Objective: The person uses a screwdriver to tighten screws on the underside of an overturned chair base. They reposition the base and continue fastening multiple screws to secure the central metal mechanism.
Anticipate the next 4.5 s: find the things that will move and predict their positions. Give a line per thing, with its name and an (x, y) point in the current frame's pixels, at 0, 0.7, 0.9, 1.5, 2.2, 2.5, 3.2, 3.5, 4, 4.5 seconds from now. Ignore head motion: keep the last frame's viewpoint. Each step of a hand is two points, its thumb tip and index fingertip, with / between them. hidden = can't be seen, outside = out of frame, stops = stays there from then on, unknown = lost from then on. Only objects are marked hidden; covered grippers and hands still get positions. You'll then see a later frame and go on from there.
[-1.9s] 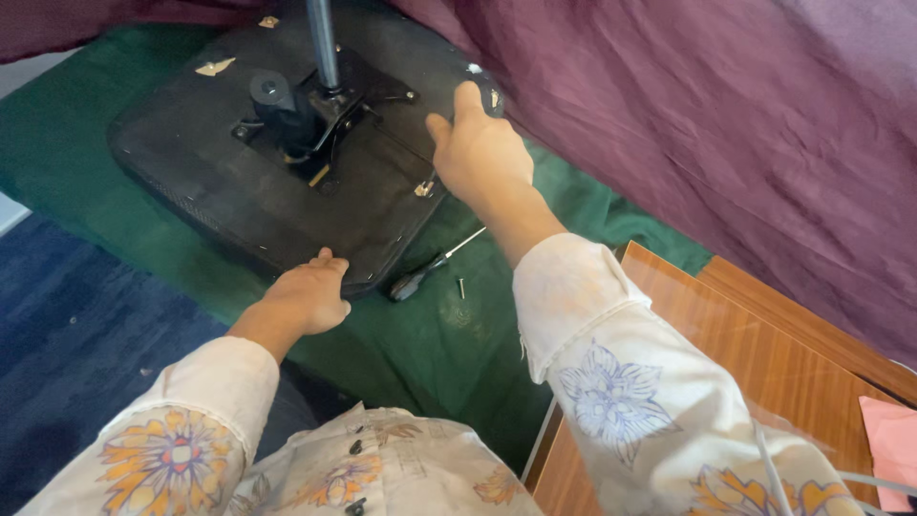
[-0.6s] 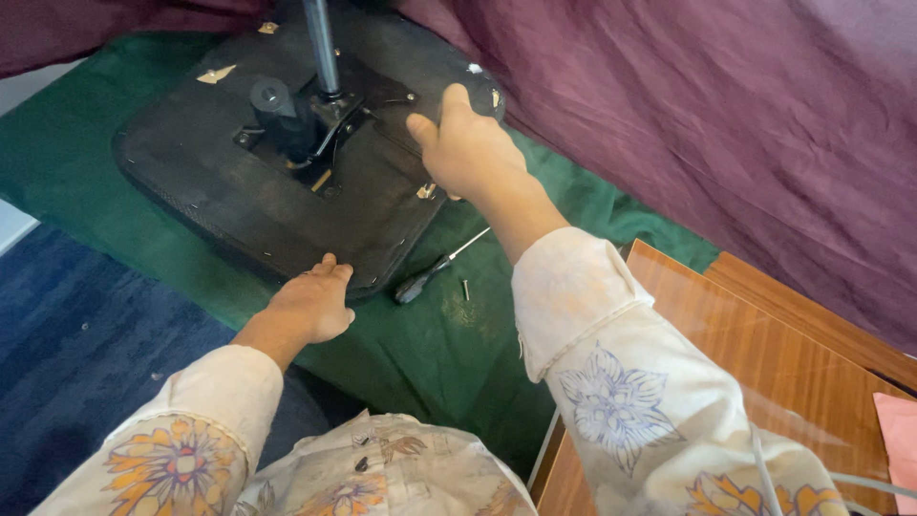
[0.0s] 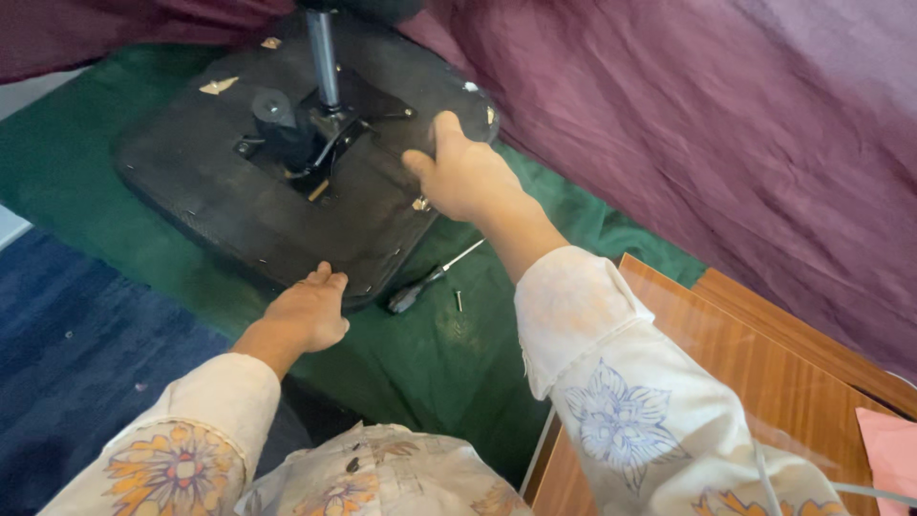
black-handled screwdriver: (433, 139) (436, 138) (434, 133) (450, 138) (437, 147) (431, 151) (438, 139) (429, 163) (420, 159) (415, 171)
left hand: (343, 324)/(339, 271) (343, 322)/(339, 271) (343, 324)/(339, 271) (342, 326)/(337, 273) (340, 323)/(337, 269) (339, 324)/(337, 269) (339, 324)/(338, 269) (341, 312)/(333, 277) (432, 197)/(419, 147) (442, 194)/(437, 155)
right hand: (414, 159)/(444, 141) (425, 172)/(443, 135) (427, 164)/(444, 130) (436, 162)/(458, 130) (427, 148)/(457, 123) (433, 172)/(418, 154) (432, 156)/(441, 129) (432, 178)/(419, 165) (431, 180)/(418, 136) (419, 170)/(404, 146)

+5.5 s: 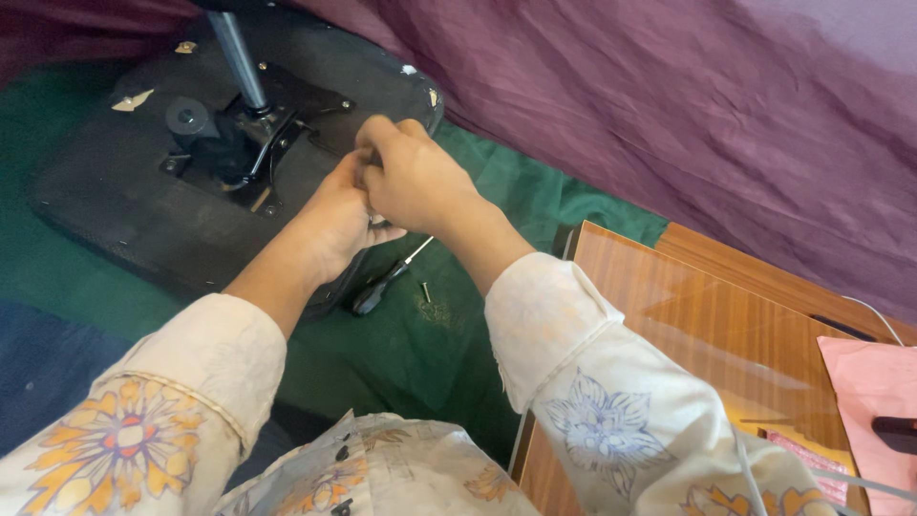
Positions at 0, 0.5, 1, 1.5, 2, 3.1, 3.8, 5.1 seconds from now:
left hand: (396, 196)/(393, 147) (396, 198)/(388, 143) (402, 191)/(393, 149) (399, 194)/(397, 151) (400, 187)/(401, 146) (402, 190)/(392, 139) (396, 177)/(398, 148) (404, 191)/(399, 149)
right hand: (370, 169)/(366, 139) (364, 173)/(376, 139) (368, 166)/(375, 138) (368, 176)/(359, 160) (363, 161)/(375, 132) (371, 158)/(370, 137) (365, 171)/(355, 157) (374, 174)/(372, 153)

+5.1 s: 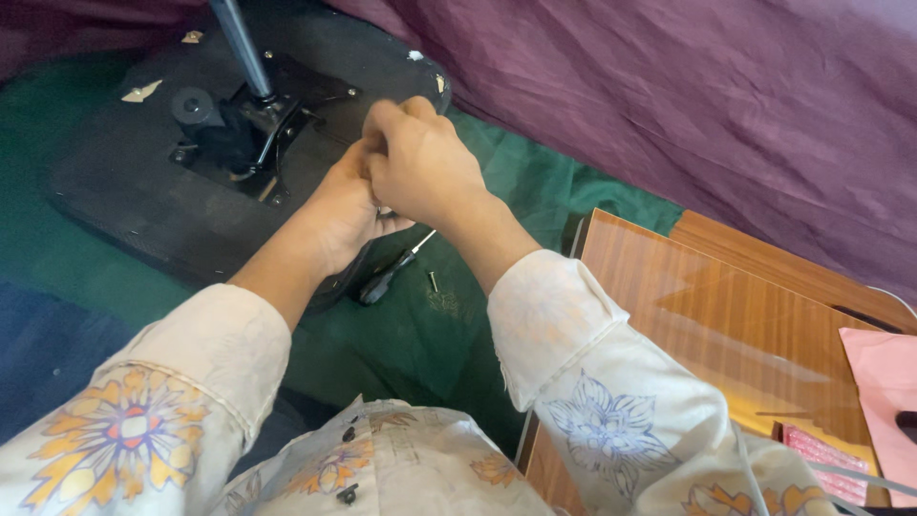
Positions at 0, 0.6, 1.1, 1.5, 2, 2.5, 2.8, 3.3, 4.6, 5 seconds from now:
black-handled screwdriver: (380, 149) (386, 142) (377, 158) (388, 142) (377, 165) (380, 151) (389, 141) (387, 143) (406, 128) (402, 119)
left hand: (411, 178)/(406, 135) (410, 186)/(394, 134) (409, 186)/(405, 143) (412, 187)/(404, 142) (406, 186)/(405, 144) (406, 175)/(399, 139) (409, 183)/(407, 138) (407, 190)/(402, 145) (398, 196)/(382, 151) (331, 249)/(321, 199)
right hand: (380, 161)/(378, 139) (376, 150)/(390, 128) (381, 176)/(383, 151) (384, 151)/(406, 137) (384, 159)/(376, 149) (384, 158)/(382, 122) (378, 143)/(399, 124) (377, 150)/(405, 132) (389, 134)/(416, 110) (383, 120)/(417, 104)

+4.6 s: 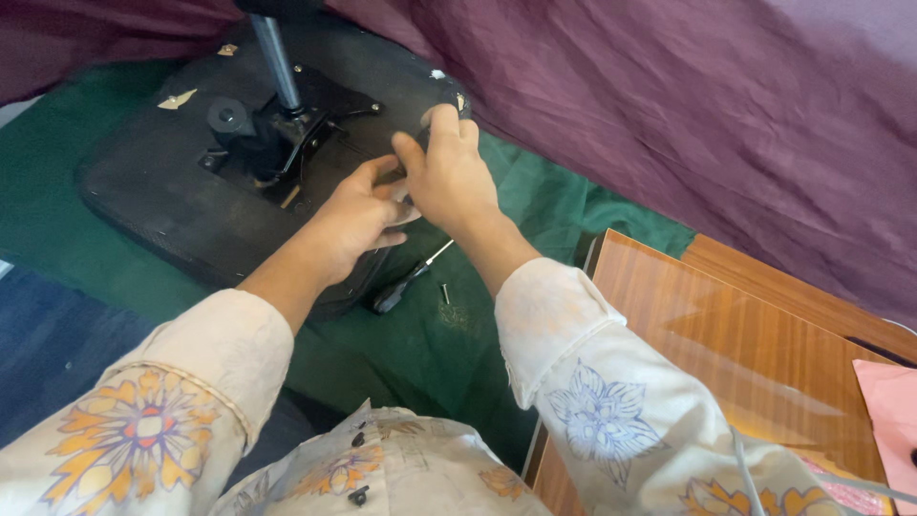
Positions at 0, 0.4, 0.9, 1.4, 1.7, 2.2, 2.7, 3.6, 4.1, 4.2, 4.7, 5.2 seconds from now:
black-handled screwdriver: (423, 140) (419, 133) (414, 122) (413, 125) (418, 123) (412, 131) (422, 134) (410, 135) (413, 132) (409, 126) (404, 127) (393, 138)
left hand: (413, 206)/(398, 162) (345, 255)/(337, 206) (327, 286)/(322, 238) (328, 295)/(328, 245) (327, 299)/(329, 247) (353, 303)/(354, 264) (285, 369)/(325, 311) (236, 290)/(241, 242) (233, 295)/(237, 250) (236, 296)/(241, 251) (221, 338)/(266, 267) (362, 230)/(344, 185)
right hand: (406, 146)/(433, 124) (401, 133)/(434, 119) (398, 137)/(418, 107) (407, 143)/(409, 105) (405, 134)/(421, 109) (393, 142)/(416, 124) (409, 146)/(424, 122) (404, 157)/(415, 132) (404, 152)/(417, 127) (401, 146)/(413, 121) (394, 146)/(407, 119) (404, 169)/(396, 132)

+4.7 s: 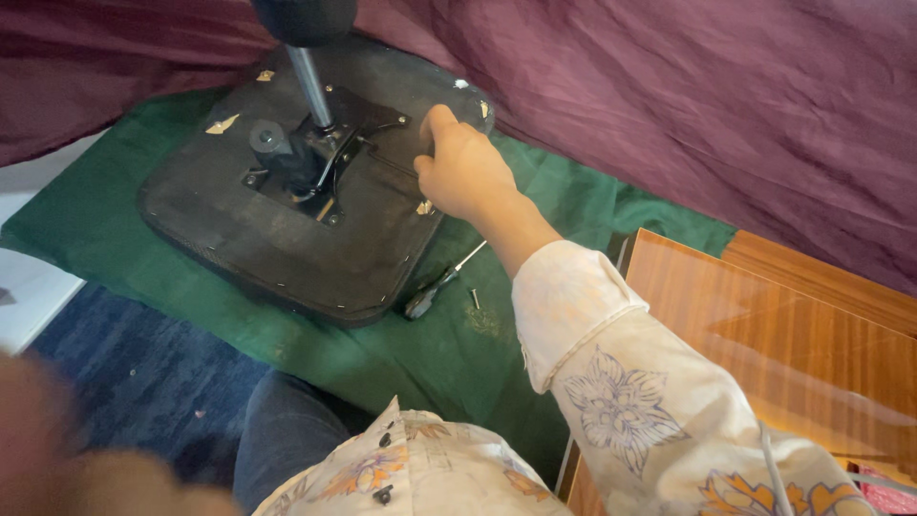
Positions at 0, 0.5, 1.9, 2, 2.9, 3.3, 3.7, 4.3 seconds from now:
black-handled screwdriver: (430, 143) (419, 155) (403, 166) (406, 164) (404, 167) stops
left hand: (258, 353)/(299, 285) (391, 246)/(375, 203) (422, 214)/(422, 161) (424, 219)/(425, 166) (428, 202)/(430, 161) (428, 204)/(432, 169) (421, 198)/(427, 169) (429, 218)/(425, 178)
right hand: (421, 163)/(433, 135) (431, 184)/(422, 149) (397, 185)/(405, 149) (393, 176)/(412, 156) (399, 175)/(397, 148) (400, 194)/(394, 159) (399, 186)/(389, 151) (390, 191)/(404, 166)

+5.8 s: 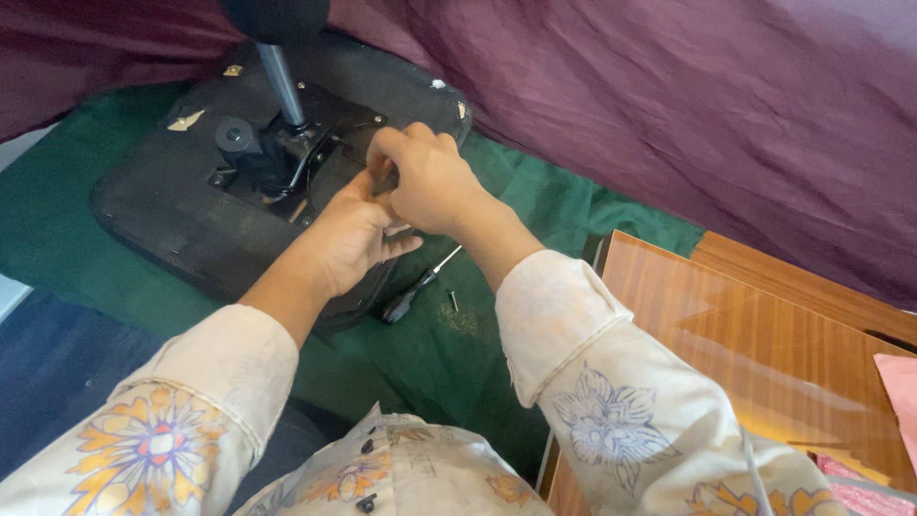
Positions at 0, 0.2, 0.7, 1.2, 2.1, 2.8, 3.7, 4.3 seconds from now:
black-handled screwdriver: (385, 178) (381, 181) (401, 156) (394, 145) (402, 154) stops
left hand: (413, 209)/(401, 156) (411, 212)/(410, 164) (412, 215)/(406, 164) (388, 168)/(383, 121) (398, 170)/(398, 136) (410, 171)/(391, 151) (409, 177)/(384, 148) (417, 175)/(386, 148)
right hand: (381, 198)/(371, 162) (381, 165)/(410, 146) (394, 165)/(417, 134) (393, 169)/(392, 120) (399, 172)/(396, 139) (409, 178)/(394, 134) (400, 187)/(390, 154) (401, 179)/(409, 144)

